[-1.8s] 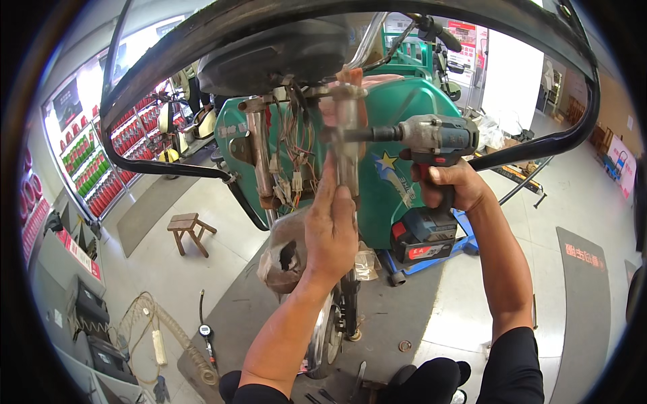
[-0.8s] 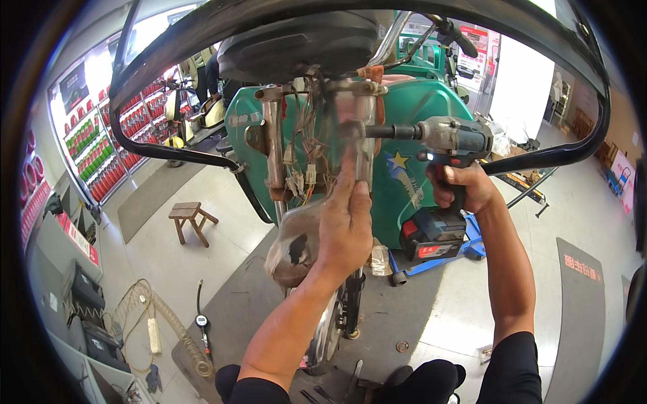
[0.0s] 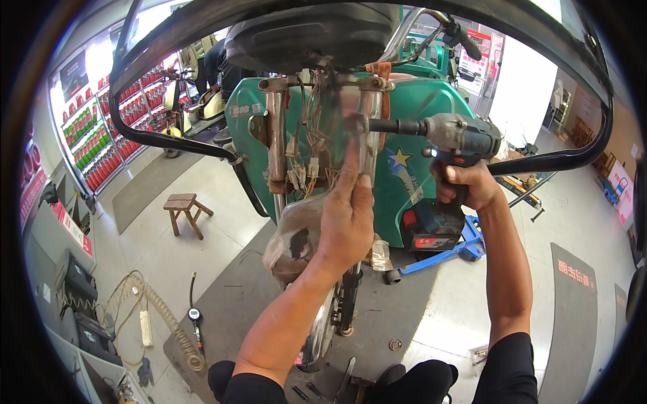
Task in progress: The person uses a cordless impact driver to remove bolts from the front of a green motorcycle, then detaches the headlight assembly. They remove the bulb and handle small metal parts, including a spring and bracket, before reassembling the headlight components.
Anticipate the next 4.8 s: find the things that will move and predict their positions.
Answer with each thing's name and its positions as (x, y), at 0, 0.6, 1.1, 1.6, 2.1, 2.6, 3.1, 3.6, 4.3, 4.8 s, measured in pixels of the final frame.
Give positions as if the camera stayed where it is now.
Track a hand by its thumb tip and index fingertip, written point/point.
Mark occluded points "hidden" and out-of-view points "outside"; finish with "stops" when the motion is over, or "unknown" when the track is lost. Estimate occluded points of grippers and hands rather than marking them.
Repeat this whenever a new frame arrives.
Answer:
right hand: (450, 171)/(430, 154) (449, 173)/(428, 155) (451, 164)/(430, 173) (449, 171)/(433, 162) (449, 171)/(438, 175) (446, 177)/(430, 176) (450, 175)/(431, 170) (451, 174)/(431, 166) (455, 169)/(435, 170) (456, 171)/(431, 163)

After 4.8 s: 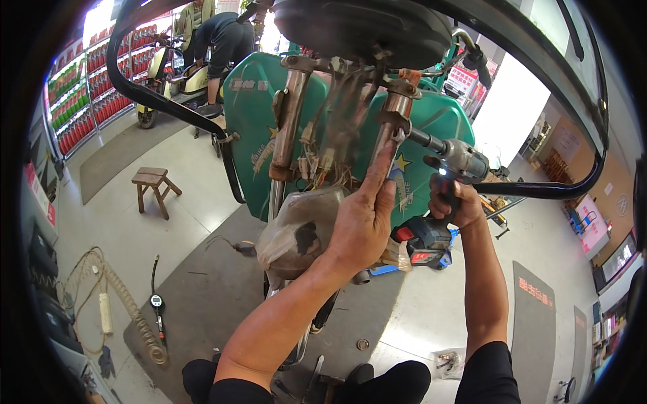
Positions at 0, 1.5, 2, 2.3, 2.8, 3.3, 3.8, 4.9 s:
cordless impact driver: (448, 186) (443, 191) (444, 191) (442, 191) (441, 192) (442, 193) (445, 197) (440, 279)
silver combination wrench: (392, 160) (387, 153) (383, 153) (379, 149) hidden hidden hidden (367, 180)
left hand: (393, 186)/(388, 141) (385, 174)/(380, 134) (387, 170)/(382, 142) (389, 155)/(384, 141) (388, 146)/(377, 139) (385, 135)/(380, 140) (387, 135)/(384, 138) (385, 126)/(377, 130)
right hand: (459, 185)/(433, 174) (453, 188)/(431, 186) (456, 187)/(432, 187) (453, 188)/(424, 171) (452, 190)/(426, 176) (453, 190)/(429, 187) (452, 195)/(431, 184) (450, 281)/(433, 271)

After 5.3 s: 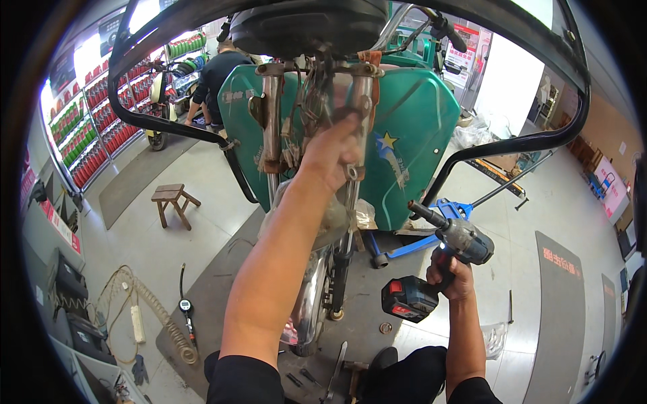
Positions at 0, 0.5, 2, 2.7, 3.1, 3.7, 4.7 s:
cordless impact driver: (445, 257) (446, 265) outside outside outside (315, 401) (334, 389)
silver combination wrench: (350, 167) (347, 177) (226, 397) (261, 382) (280, 378) (282, 380) (252, 372)
small rusty bolt: (410, 203) (413, 209) (277, 345) hidden hidden hidden hidden
left hand: (351, 115)/(350, 121) (348, 123)/(345, 121) (242, 330)/(256, 331) (267, 349)/(269, 353) (285, 352)/(286, 356) (288, 357)/(287, 361) (262, 346)/(265, 351)
right hand: (455, 261)/(436, 255) (456, 268)/(438, 260) (357, 393)/(350, 373) outside/(306, 378) (326, 403)/(313, 379) (331, 403)/(318, 378) (345, 390)/(344, 372)

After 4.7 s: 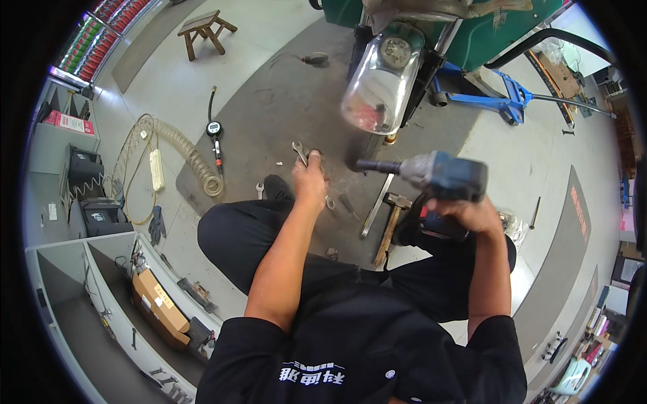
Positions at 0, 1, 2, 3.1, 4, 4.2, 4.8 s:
cordless impact driver: (443, 188) (455, 152) (447, 157) stops
silver combination wrench: (311, 174) (325, 203) hidden (330, 194) stops
amber turn signal with wire: (390, 138) (390, 138) (394, 140) (430, 171) (409, 162) (390, 195) hidden
left hand: (314, 152)/(316, 159) (325, 180)/(324, 188) (329, 191)/(321, 189) (283, 104)/(278, 100) (401, 127)/(403, 120) (387, 116)/(382, 99) (373, 79)/(378, 68)
right hand: (428, 206)/(430, 181) (450, 151)/(453, 136) (402, 122)/(403, 120) (455, 125)/(445, 100) (412, 156)/(409, 103) (385, 185)/(376, 144) (376, 160)/(373, 165)

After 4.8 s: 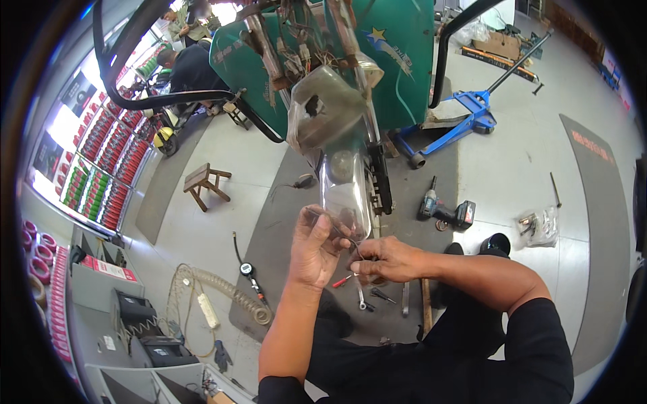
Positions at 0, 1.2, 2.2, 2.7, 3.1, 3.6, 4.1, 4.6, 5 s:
round taped headlight assembly: (327, 109) (298, 106) (266, 84) (298, 106) (309, 111) (328, 113) stops
amber turn signal with wire: hidden (395, 262) (404, 260) (397, 265) (392, 269) (385, 273) (345, 296) (309, 291) (292, 290)
left hand: (319, 218)/(320, 206) (253, 135)/(239, 126) (217, 83)/(207, 80) (260, 141)/(235, 130) (295, 159)/(267, 150) (309, 192)/(299, 183) (359, 235)/(367, 223) (337, 212)/(338, 204) (289, 194)/(293, 192)
right hand: (354, 268)/(358, 270) (367, 249)/(370, 254) (371, 249)/(369, 250) (375, 245)/(374, 245) (380, 240)/(383, 245) (390, 235)/(389, 236) (371, 236)/(373, 243) (379, 221)/(376, 202) (391, 199)/(387, 195)

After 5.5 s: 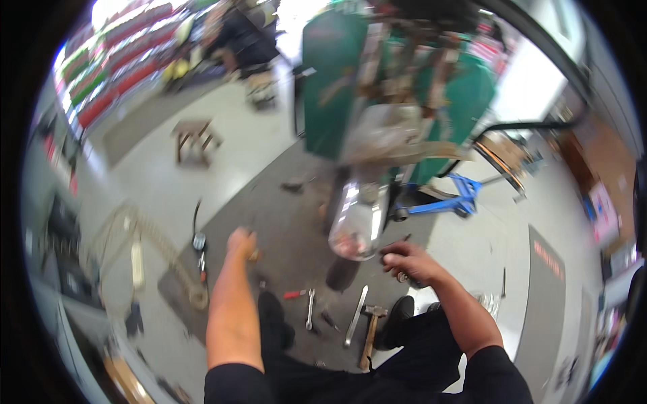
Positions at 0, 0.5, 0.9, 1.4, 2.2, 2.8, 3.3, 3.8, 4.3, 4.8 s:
round taped headlight assembly: (384, 136) (384, 136) (382, 143) (397, 116) (407, 53) (392, 57) (397, 45) (388, 54) (392, 63) (398, 45)
amber turn signal with wire: (253, 254) (245, 260) (238, 267) stops
left hand: (248, 237)/(243, 233) (312, 167)/(310, 171) (343, 140)/(357, 149) (367, 121)/(350, 119) (383, 78)/(355, 51) (389, 94)/(368, 81) (404, 80)/(385, 69) (398, 94)/(380, 81) (401, 110)/(384, 96) (400, 84)/(384, 79)
right hand: (382, 256)/(377, 251) (406, 222)/(401, 211) (422, 150)/(416, 151) (448, 134)/(425, 136) (445, 87)/(442, 88) (446, 76)/(440, 71) (453, 57)/(445, 52) (445, 65)/(440, 54) (449, 70)/(447, 56) (454, 50)/(452, 41)

